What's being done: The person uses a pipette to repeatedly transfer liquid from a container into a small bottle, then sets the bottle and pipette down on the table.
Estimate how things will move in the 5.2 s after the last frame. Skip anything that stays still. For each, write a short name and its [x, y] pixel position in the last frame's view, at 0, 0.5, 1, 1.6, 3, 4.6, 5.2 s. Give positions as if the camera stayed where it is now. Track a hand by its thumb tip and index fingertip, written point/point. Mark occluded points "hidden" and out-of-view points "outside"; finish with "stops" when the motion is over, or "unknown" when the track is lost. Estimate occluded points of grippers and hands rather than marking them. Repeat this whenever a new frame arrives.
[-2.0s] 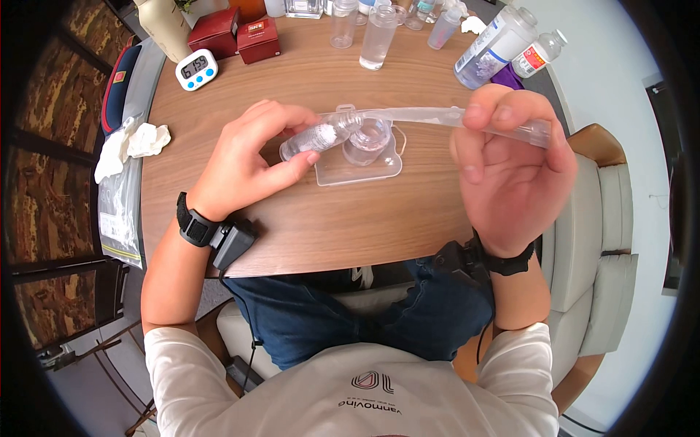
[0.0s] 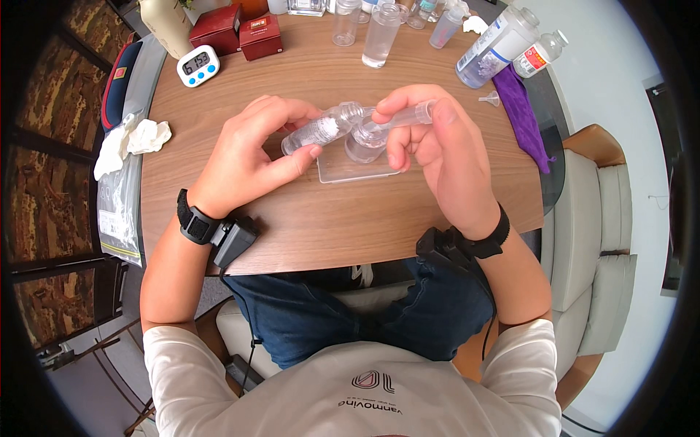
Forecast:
long translucent plastic pipette: [392, 120] [471, 117] [462, 111] [446, 116] [395, 123] stops
right hand: [435, 98]/[385, 109] [571, 123]/[510, 118] [573, 120]/[512, 109] [538, 108]/[468, 104] [437, 101]/[390, 111] [426, 98]/[386, 108] [434, 95]/[387, 107]

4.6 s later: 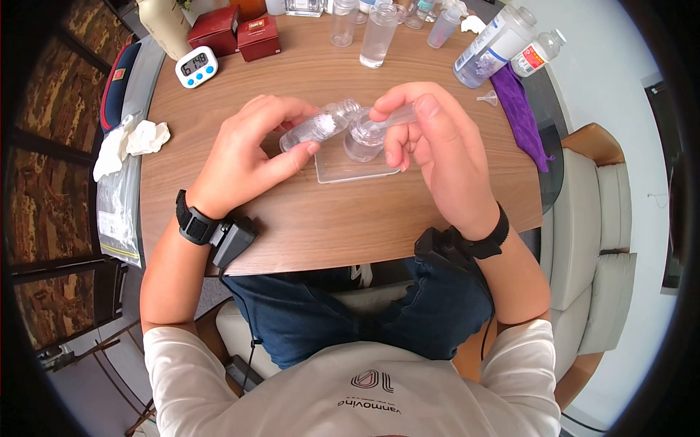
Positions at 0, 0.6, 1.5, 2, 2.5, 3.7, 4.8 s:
long translucent plastic pipette: [388, 119] [389, 119] [483, 107] [455, 110] [428, 115] [396, 120] [460, 114]
right hand: [422, 97]/[383, 108] [431, 94]/[384, 107] [583, 125]/[545, 112] [578, 123]/[501, 104] [513, 104]/[447, 99] [438, 97]/[390, 109] [579, 131]/[504, 113]

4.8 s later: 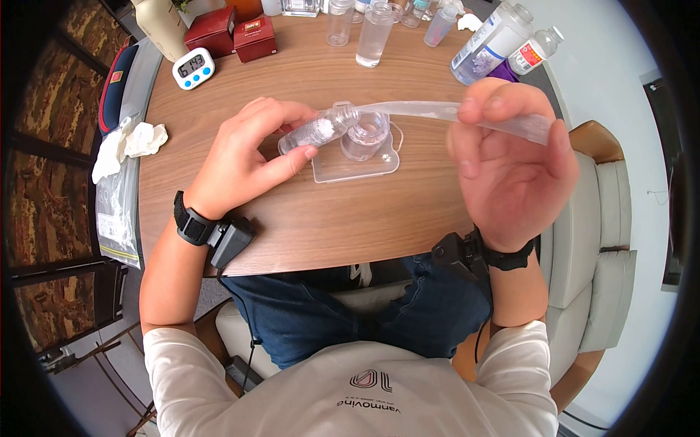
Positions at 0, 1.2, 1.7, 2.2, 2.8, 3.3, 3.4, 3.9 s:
long translucent plastic pipette: [454, 111] [387, 119] [449, 112] [458, 105] [451, 111] [407, 119] [383, 120] [388, 116]
right hand: [576, 127]/[499, 109] [428, 94]/[377, 107] [531, 100]/[470, 103] [565, 124]/[507, 113] [565, 122]/[498, 115] [475, 95]/[410, 104] [425, 94]/[376, 107] [441, 83]/[382, 101]

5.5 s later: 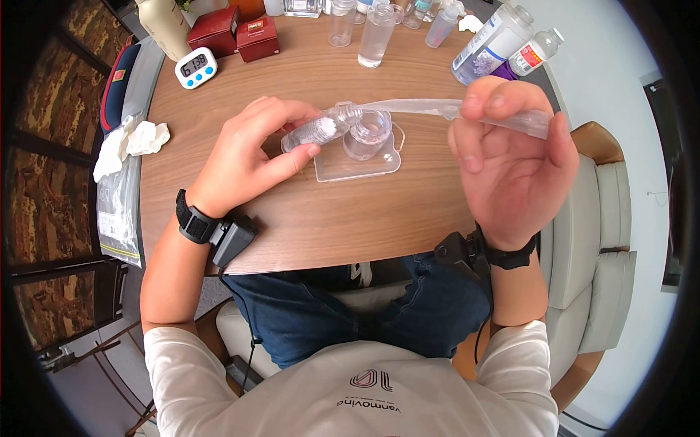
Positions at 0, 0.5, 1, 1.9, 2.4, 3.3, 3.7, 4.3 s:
long translucent plastic pipette: [454, 109] [424, 114] [387, 121] [411, 115] [456, 107] [414, 116] [389, 117] [390, 114]
right hand: [566, 115]/[501, 109] [508, 102]/[443, 103] [431, 92]/[379, 112] [478, 93]/[420, 97] [561, 114]/[506, 103] [503, 91]/[430, 99] [442, 81]/[380, 100] [439, 80]/[380, 96]

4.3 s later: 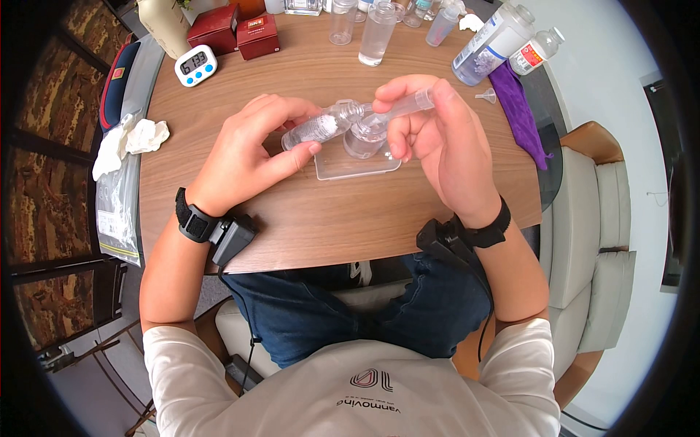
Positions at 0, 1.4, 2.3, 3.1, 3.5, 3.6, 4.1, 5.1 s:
long translucent plastic pipette: [392, 111] [455, 106] [392, 111] [474, 99] [454, 101] [454, 101] [442, 106] [394, 110]
right hand: [441, 78]/[382, 94] [567, 115]/[493, 90] [444, 77]/[383, 89] [572, 105]/[522, 90] [559, 105]/[497, 89] [564, 108]/[498, 90] [524, 92]/[460, 86] [441, 77]/[384, 90]

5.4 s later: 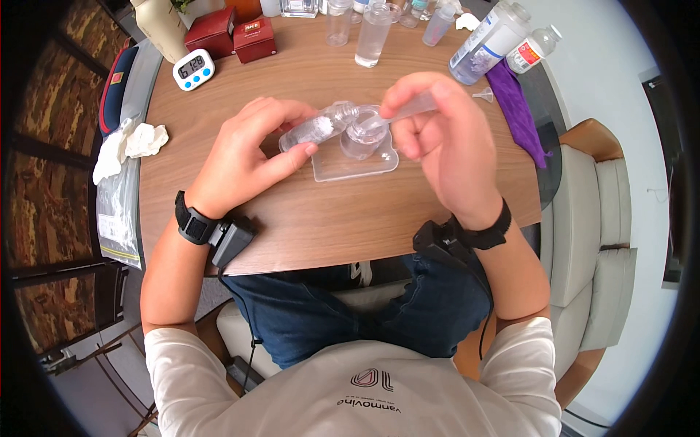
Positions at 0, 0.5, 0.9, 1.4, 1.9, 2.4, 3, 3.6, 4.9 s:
long translucent plastic pipette: [400, 111] [452, 102] [449, 100] [452, 100] [387, 112] [388, 110] [462, 104] [448, 103] [384, 111]
right hand: [447, 81]/[398, 97] [557, 103]/[511, 92] [556, 101]/[498, 85] [562, 100]/[504, 81] [434, 76]/[378, 93] [439, 72]/[378, 92] [549, 98]/[493, 91] [556, 107]/[493, 90] [426, 76]/[376, 94]

